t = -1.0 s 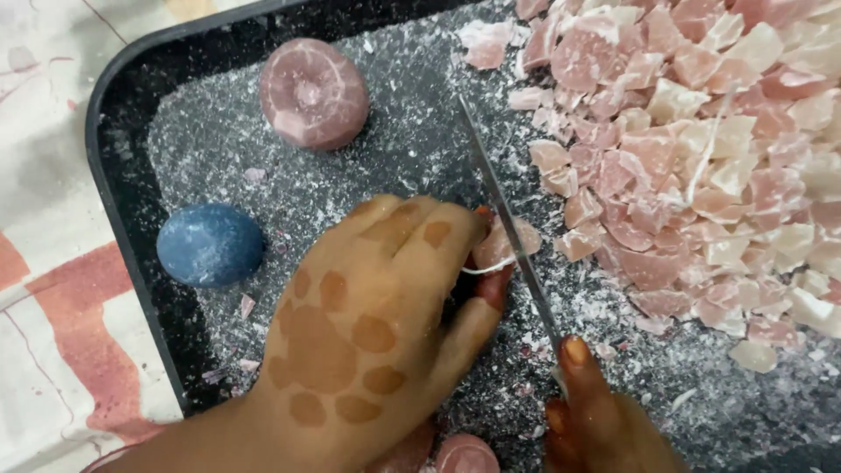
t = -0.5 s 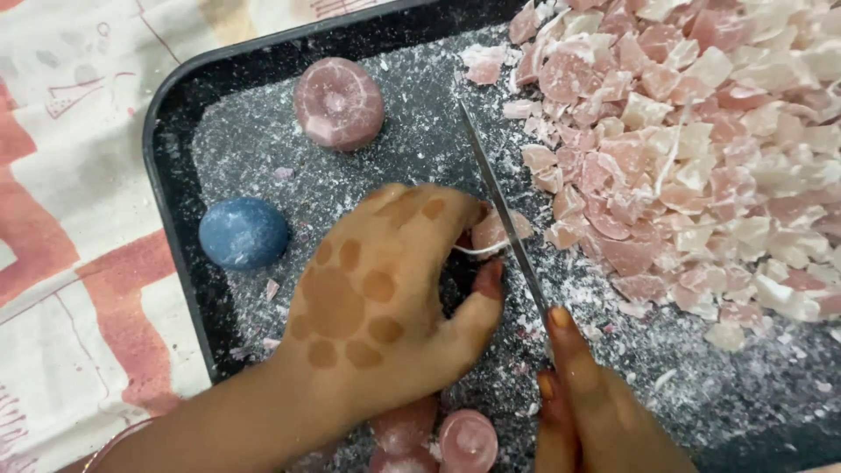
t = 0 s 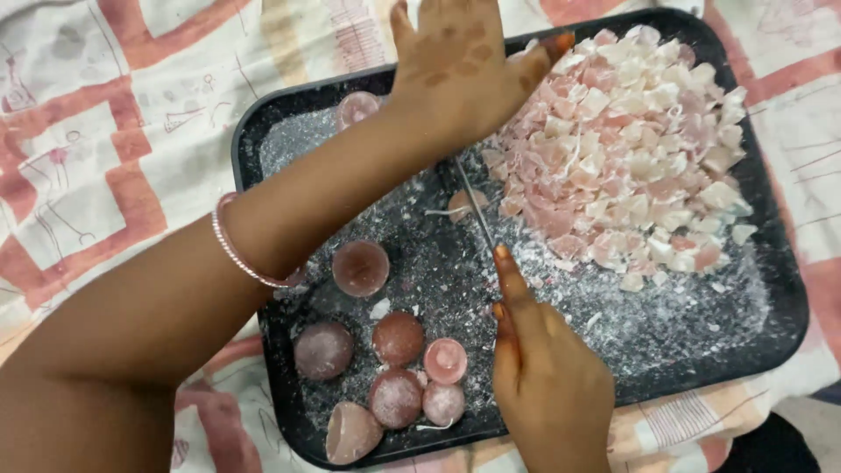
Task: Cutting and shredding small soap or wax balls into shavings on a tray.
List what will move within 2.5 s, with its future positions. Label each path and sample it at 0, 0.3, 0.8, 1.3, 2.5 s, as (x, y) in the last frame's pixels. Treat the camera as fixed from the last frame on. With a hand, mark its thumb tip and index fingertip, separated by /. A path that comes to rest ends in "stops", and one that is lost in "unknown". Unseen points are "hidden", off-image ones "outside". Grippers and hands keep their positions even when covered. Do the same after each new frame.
knife with cream handle: (484, 226) (482, 224) (490, 248) (483, 242) (505, 193)
left hand: (575, 46)/outside (567, 90)/(484, 55) (575, 112)/(480, 43) (575, 109)/(477, 66) (445, 129)/(454, 77)
right hand: (504, 322)/(503, 255) (499, 317)/(499, 248) (499, 305)/(526, 307) (497, 305)/(523, 306) (512, 261)/(529, 272)

